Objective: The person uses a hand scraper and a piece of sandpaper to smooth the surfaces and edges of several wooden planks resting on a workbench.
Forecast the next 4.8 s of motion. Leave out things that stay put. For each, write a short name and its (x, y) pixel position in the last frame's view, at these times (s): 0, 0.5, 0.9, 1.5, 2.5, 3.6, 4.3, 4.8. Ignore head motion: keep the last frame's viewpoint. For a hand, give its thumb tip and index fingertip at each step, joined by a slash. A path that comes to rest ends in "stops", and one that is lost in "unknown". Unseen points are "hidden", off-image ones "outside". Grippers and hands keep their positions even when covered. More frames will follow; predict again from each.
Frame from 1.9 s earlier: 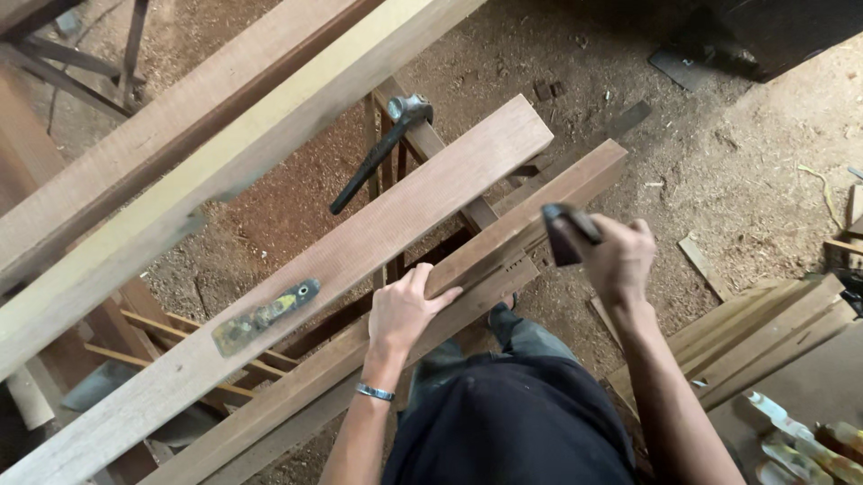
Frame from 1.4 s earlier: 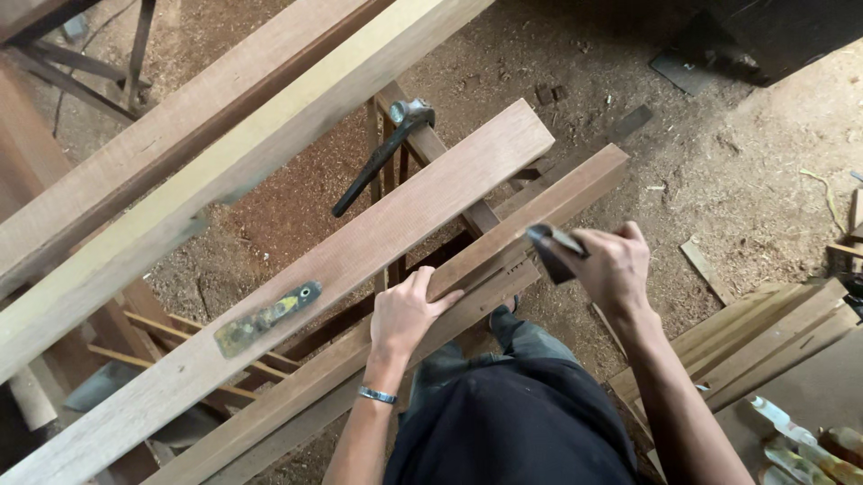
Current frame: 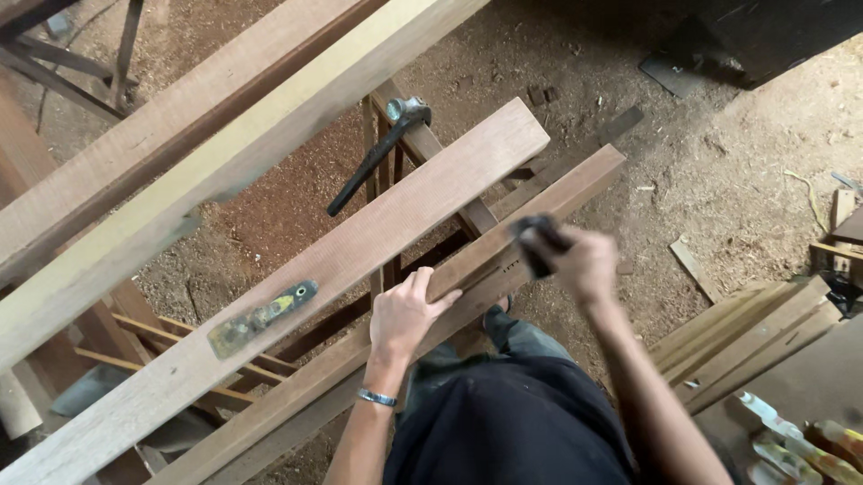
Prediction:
dark folded sandpaper: (537, 244) (562, 225) (564, 210) (547, 228) (575, 216) (571, 232) (659, 208) (658, 215)
smooth reddish-brown plank: (382, 330) (385, 327) (384, 322) (375, 337) (381, 333) (409, 328) (399, 334) (396, 316)
left hand: (460, 296)/(427, 275) (460, 296)/(425, 277) (459, 294)/(426, 274) (459, 295)/(427, 276) (460, 300)/(427, 278) (466, 300)/(441, 286) (462, 311)/(429, 296) (459, 300)/(418, 256)
right hand: (534, 237)/(539, 231) (552, 220)/(555, 222) (548, 202)/(565, 215) (555, 212)/(558, 226) (580, 206)/(578, 213) (579, 216)/(578, 246) (654, 199)/(643, 228) (655, 203)/(644, 228)

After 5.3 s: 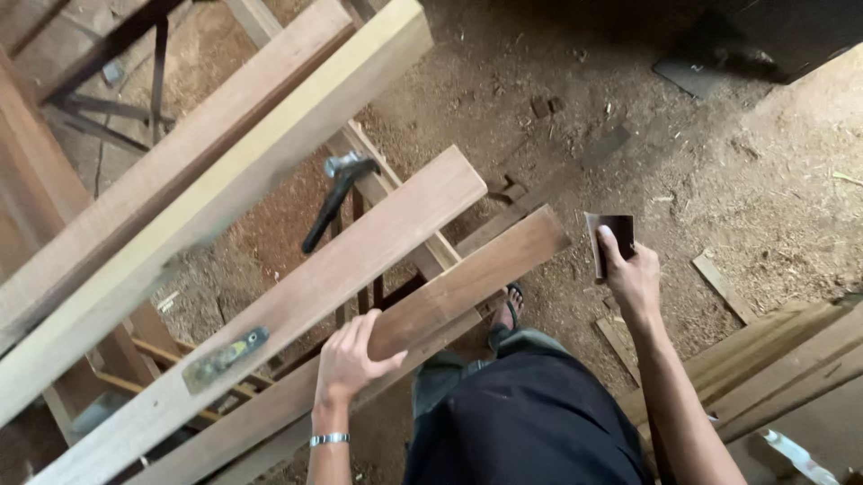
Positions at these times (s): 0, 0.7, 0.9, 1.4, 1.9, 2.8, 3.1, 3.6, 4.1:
dark folded sandpaper: (611, 242) (610, 208) (586, 200) (495, 260) (486, 268) (441, 285) (431, 292) (410, 302) (368, 301)
smooth reddish-brown plank: (337, 370) (346, 377) (341, 378) (320, 404) (307, 410) (328, 399) (339, 392) (338, 357) (358, 347)
pale pink plank: (237, 353) (237, 353) (237, 353) (237, 353) (237, 353) (237, 353) (237, 353) (237, 353) (313, 318)
left hand: (407, 356)/(375, 314) (389, 388)/(366, 360) (380, 403)/(354, 376) (302, 470)/(266, 454) (256, 480)/(208, 458) outside/(192, 460) (267, 478)/(204, 451) (262, 441)/(195, 428) (311, 407)/(229, 380)
right hand: (605, 235)/(603, 259) (607, 216)/(602, 215) (579, 211)/(585, 202) (487, 264)/(497, 253) (472, 264)/(484, 253) (436, 282)/(451, 286) (424, 283)/(433, 278) (402, 294)/(410, 285) (378, 293)/(377, 281)

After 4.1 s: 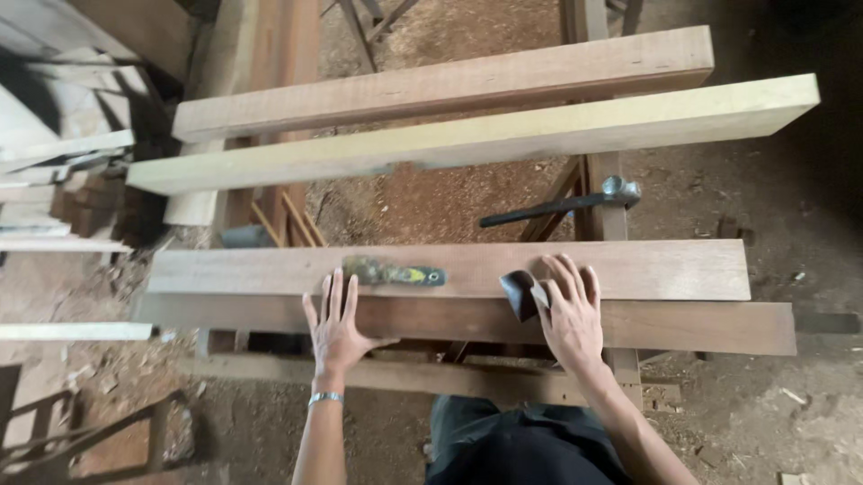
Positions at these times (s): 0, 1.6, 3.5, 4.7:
dark folded sandpaper: (522, 295) hidden (648, 479) (698, 479)
smooth reddish-brown plank: (458, 319) (454, 271) stops
rough saw-marked tan plank: (438, 88) (438, 88) (464, 281) (455, 372)
pale pink plank: (445, 271) (422, 245) stops
left hand: (395, 343)/(350, 274) (413, 130)/(393, 116) (378, 318)/(381, 227) (431, 383)/(419, 336)
right hand: (537, 295)/(542, 284) (609, 378)/(619, 361) (636, 466)/(648, 463) (700, 473)/(695, 474)

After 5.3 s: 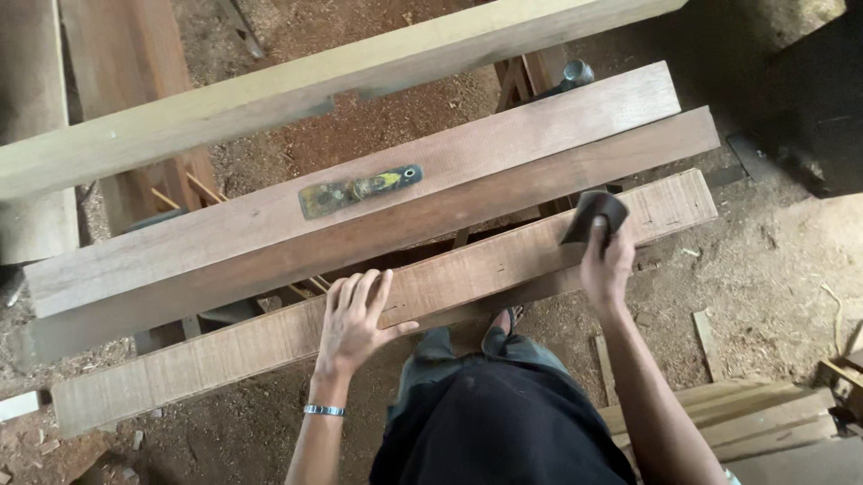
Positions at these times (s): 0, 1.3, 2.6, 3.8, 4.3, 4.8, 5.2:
dark folded sandpaper: (595, 218) (712, 225) (616, 223) (336, 372) (234, 354) (262, 361) (243, 356)
rough saw-marked tan plank: (391, 299) (411, 286) (381, 293) (409, 294) (448, 284) (453, 284) (433, 281)
left hand: (418, 330)/(387, 273) (467, 278)/(433, 245) (447, 272)/(422, 237) (332, 398)/(312, 362) (255, 383)/(233, 349) (282, 375)/(259, 353) (266, 366)/(253, 350)
right hand: (600, 224)/(604, 216) (707, 226)/(737, 209) (617, 226)/(627, 205) (424, 316)/(418, 332) (550, 235)/(551, 233) (560, 243)/(557, 238) (557, 247)/(548, 242)

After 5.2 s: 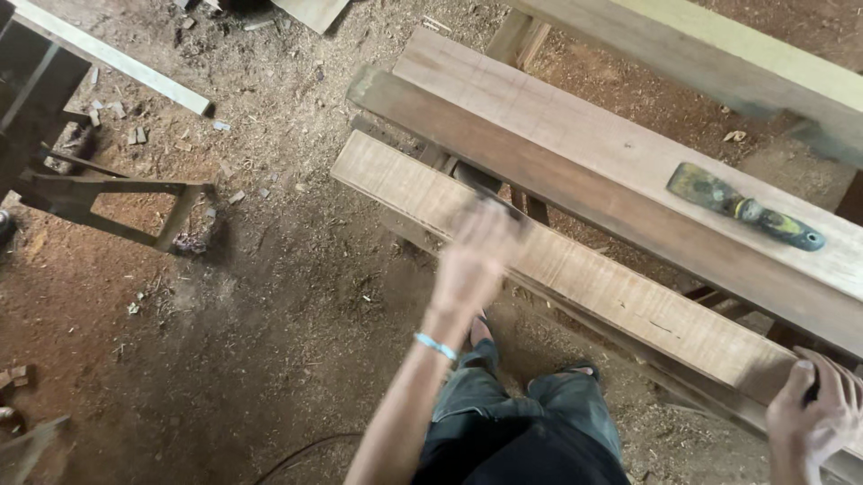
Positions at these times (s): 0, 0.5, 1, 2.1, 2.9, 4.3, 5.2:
dark folded sandpaper: (496, 220) (534, 257) (535, 261) (522, 247) (504, 217) (614, 284) (647, 306)
rough saw-marked tan plank: (627, 299) (634, 304) (630, 312) (631, 307) (637, 308) (650, 319) (713, 335)
left hand: (508, 245)/(506, 222) (553, 292)/(541, 262) (570, 291)/(543, 244) (531, 270)/(540, 244) (517, 240)/(537, 218) (601, 305)/(636, 287) (649, 333)/(659, 300)
right hand: (810, 385)/(801, 372) (824, 381)/(815, 365) (823, 397)/(813, 377) (821, 394)/(813, 374) (826, 396)/(817, 375) (809, 366)/(820, 357) (681, 353)/(715, 290)

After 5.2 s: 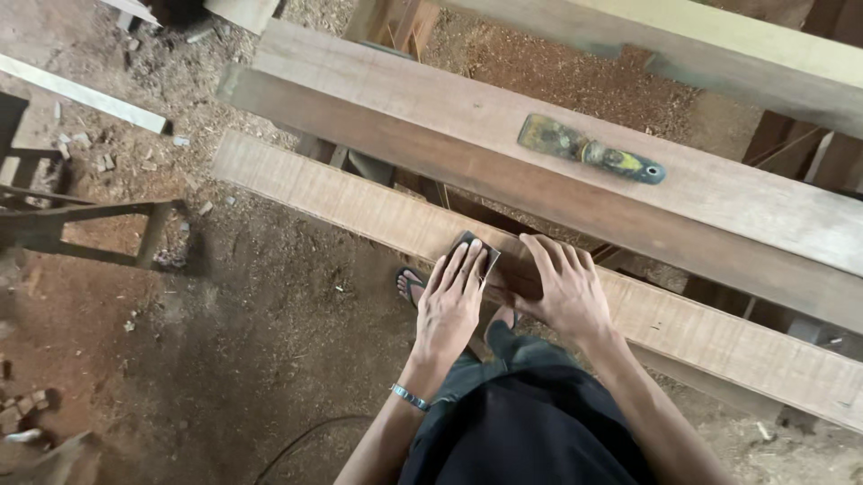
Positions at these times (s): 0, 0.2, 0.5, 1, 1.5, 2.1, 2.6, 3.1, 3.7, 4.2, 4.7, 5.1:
dark folded sandpaper: (472, 257) (471, 258) (474, 270) (466, 262) (436, 254) (462, 249) (426, 252) (449, 276) (511, 288) (510, 256) (468, 287) (440, 256)
left hand: (479, 283)/(480, 250) (490, 283)/(480, 242) (491, 298)/(478, 253) (482, 291)/(473, 250) (454, 266)/(455, 238) (461, 268)/(469, 240) (437, 273)/(450, 238) (422, 275)/(442, 263) (502, 317)/(506, 313) (403, 287)/(400, 289) (232, 193)/(226, 180) (328, 202)/(333, 178)
right hand: (510, 296)/(526, 231) (508, 294)/(528, 231) (505, 289)/(528, 224) (505, 289)/(528, 226) (502, 292)/(529, 228) (502, 295)/(526, 231) (502, 296)/(526, 231) (509, 292)/(528, 236) (518, 289)/(516, 279) (496, 271)/(511, 255) (461, 288)/(487, 272) (428, 261)/(452, 245)

